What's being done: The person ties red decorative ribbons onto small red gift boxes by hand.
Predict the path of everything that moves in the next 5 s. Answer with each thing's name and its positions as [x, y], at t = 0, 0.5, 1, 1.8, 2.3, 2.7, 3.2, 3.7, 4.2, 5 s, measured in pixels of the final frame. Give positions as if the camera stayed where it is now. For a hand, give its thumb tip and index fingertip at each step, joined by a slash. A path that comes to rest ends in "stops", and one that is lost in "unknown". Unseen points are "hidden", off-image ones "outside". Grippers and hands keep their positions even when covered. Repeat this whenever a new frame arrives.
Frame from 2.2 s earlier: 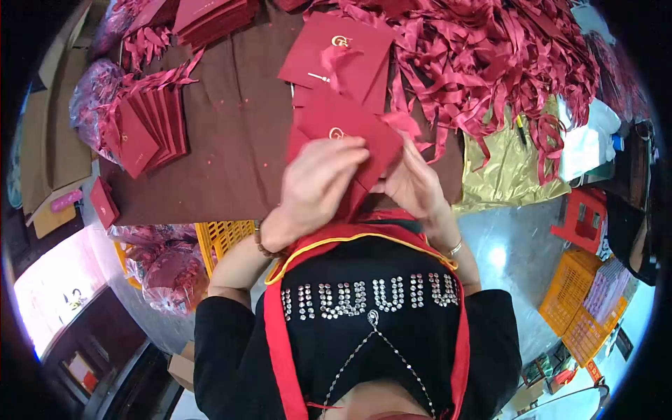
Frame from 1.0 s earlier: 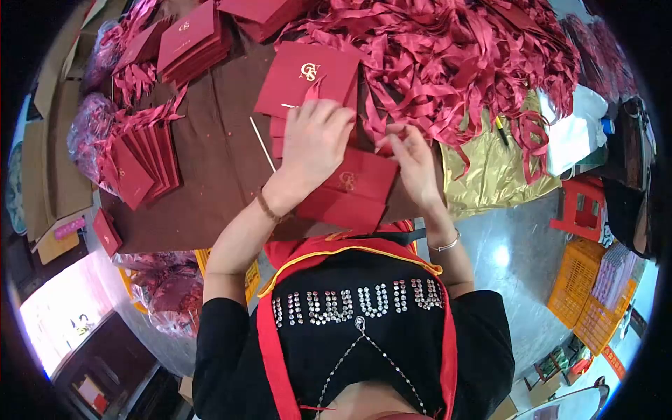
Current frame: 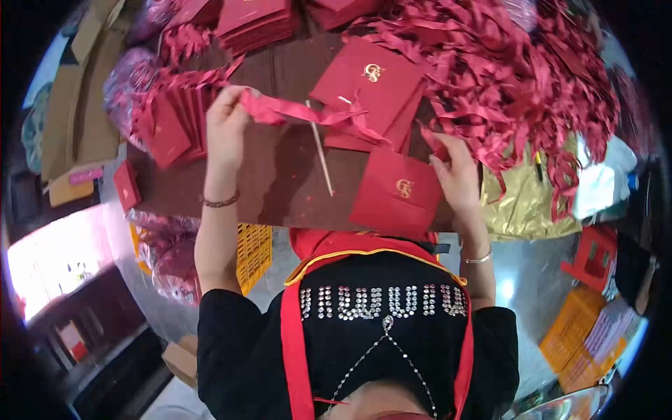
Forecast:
red paper gift bag with gold logo: [397, 193] [397, 193] [389, 194] [392, 204] stops
red satin ribbon: [294, 110] [287, 131] [286, 130] [300, 137] [300, 138] [302, 138] stops
left hand: [247, 97]/[253, 94] [257, 157]/[256, 133] [279, 152]/[276, 147] [368, 183]/[368, 179] [374, 182]/[371, 181] [378, 178]/[372, 178] [378, 176]/[374, 176] [373, 172]/[368, 172] [381, 178]/[377, 179] [375, 180]/[373, 176]
right hand: [435, 158]/[437, 134] [431, 145]/[432, 124] [405, 159]/[406, 147] [399, 169]/[391, 165] [395, 174]/[387, 167] [395, 176]/[387, 168] [396, 175]/[387, 166] stops

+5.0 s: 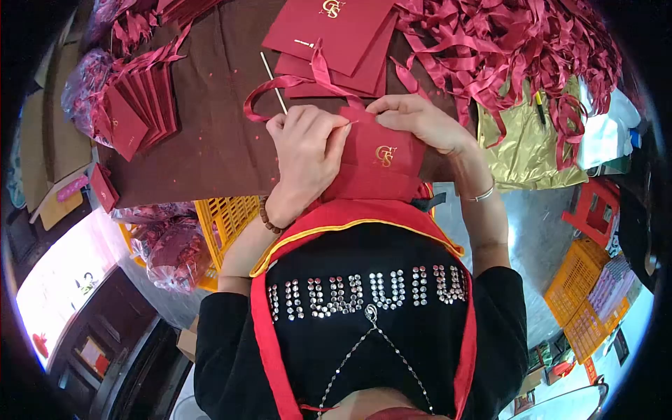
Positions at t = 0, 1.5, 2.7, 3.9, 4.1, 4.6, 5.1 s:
red paper gift bag with gold logo: [376, 157] [384, 161] [374, 165] [361, 169] [362, 164] [363, 155] [365, 153]
red satin ribbon: [255, 93] [269, 103] [269, 107] [316, 154] [316, 146] [308, 138] [314, 153]
left hand: [346, 127]/[342, 123] [365, 129]/[362, 131] [357, 105]/[355, 100] [334, 44]/[337, 51] [315, 51]/[318, 39] [278, 150]/[291, 123] [296, 213]/[308, 210]
right hand: [378, 120]/[364, 115] [381, 125]/[366, 116] [381, 136]/[376, 121] [365, 154]/[355, 139] [366, 143]/[356, 129] [361, 125]/[356, 111] [424, 106]/[415, 94]

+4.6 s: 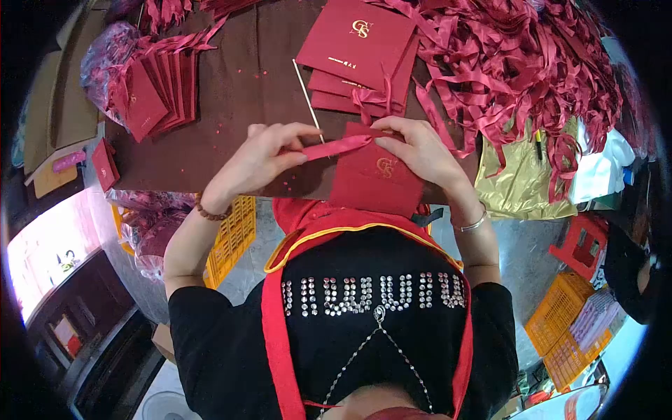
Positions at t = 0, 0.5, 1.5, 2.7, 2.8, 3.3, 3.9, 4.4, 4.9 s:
red paper gift bag with gold logo: [378, 171] [379, 170] [375, 171] [392, 177] stops
red satin ribbon: [331, 148] [336, 163] [330, 157] [364, 108] stops
left hand: [300, 156]/[317, 132] [312, 217]/[324, 215] [300, 121]/[312, 124] [399, 160]/[399, 154] [398, 161]/[401, 155] [405, 159]/[403, 158] [406, 158]/[398, 158] [406, 166]/[404, 163] [411, 168]/[412, 140]
right hand: [381, 143]/[376, 130] [438, 133]/[431, 122] [413, 157]/[413, 136] [422, 151]/[417, 153] [423, 152]/[417, 156] [421, 155]/[417, 156] [421, 159]/[417, 156] stops

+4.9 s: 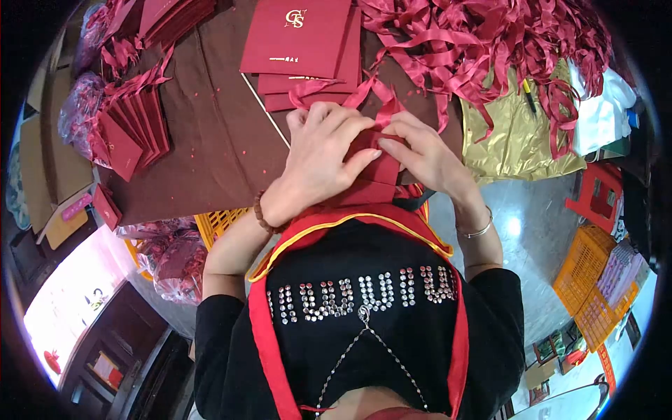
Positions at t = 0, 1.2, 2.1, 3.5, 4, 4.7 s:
red paper gift bag with gold logo: [361, 166] [347, 179] [342, 180] [289, 143] [104, 150] [109, 131]
red satin ribbon: [307, 103] [334, 170] [356, 175] [322, 91] hidden hidden
left hand: [374, 153]/[369, 123] [367, 142]/[357, 153] [392, 73]/[383, 75] [256, 166]/[261, 128] [102, 164]/[87, 157] [131, 133]/[114, 120]
right hand: [386, 145]/[385, 139] [372, 166]/[380, 149] [376, 181]/[375, 170] [349, 103]/[365, 69] [337, 124]/[333, 105] [335, 150]/[332, 134]

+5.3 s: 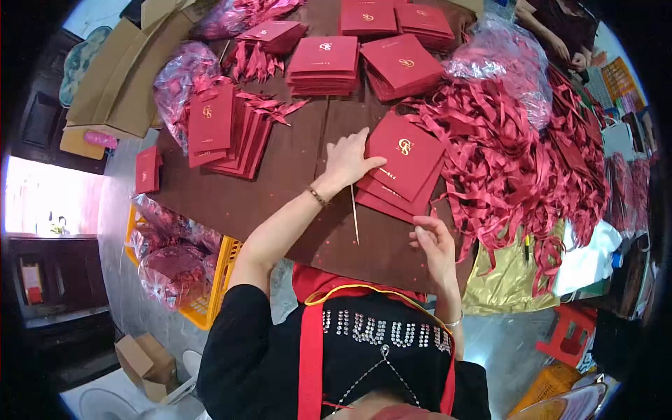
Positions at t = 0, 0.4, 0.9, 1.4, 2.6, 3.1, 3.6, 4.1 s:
red paper gift bag with gold logo: [402, 153] [406, 170] [404, 263] [399, 261] [390, 257] [395, 259] stops
red satin ribbon: hidden hidden hidden [460, 182] [307, 185] [317, 198] [331, 202] [325, 203]
left hand: [382, 160]/[362, 130] [379, 162]/[377, 153] [393, 215]/[382, 212] [446, 183]/[439, 177] [350, 217]/[354, 209] [378, 236]/[382, 230] [395, 233]/[395, 228] [394, 234]/[393, 232]
right hand: [418, 231]/[417, 218] [442, 228]/[444, 215] [448, 259]/[447, 240] [445, 260]/[443, 244] [408, 236]/[410, 228] [406, 238]/[409, 230] [407, 238]/[404, 230] [410, 238]/[402, 231]

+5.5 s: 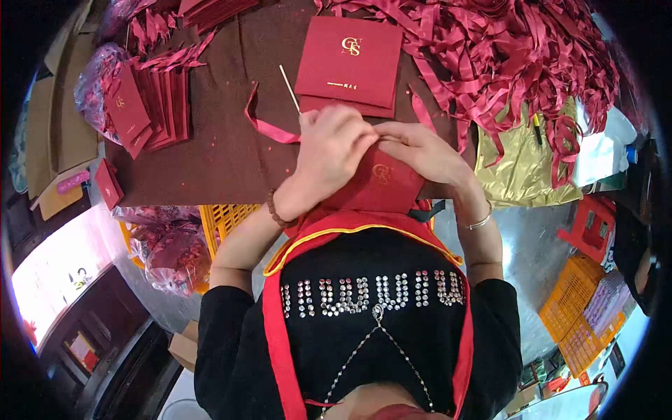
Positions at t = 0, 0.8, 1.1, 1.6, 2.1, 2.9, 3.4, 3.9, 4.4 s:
red paper gift bag with gold logo: [378, 176] [358, 184] [356, 183] [364, 182] [365, 168] stops
red satin ribbon: [271, 130] [332, 149] [318, 164] [330, 162] [301, 150] [319, 141] [353, 108] stops
left hand: [371, 137]/[367, 135] [351, 157]/[358, 159] [363, 120]/[363, 126] [347, 136]/[350, 105] [239, 176]/[241, 171] [282, 106]/[293, 84] [373, 138]/[369, 135] stops
right hand: [381, 145]/[369, 134] [371, 169]/[362, 152] [367, 170]/[352, 155] [375, 154]/[362, 139] [371, 139]/[364, 123] [399, 165]/[406, 134] [394, 162]/[397, 132] [399, 156]/[386, 132] [397, 158]/[390, 145]

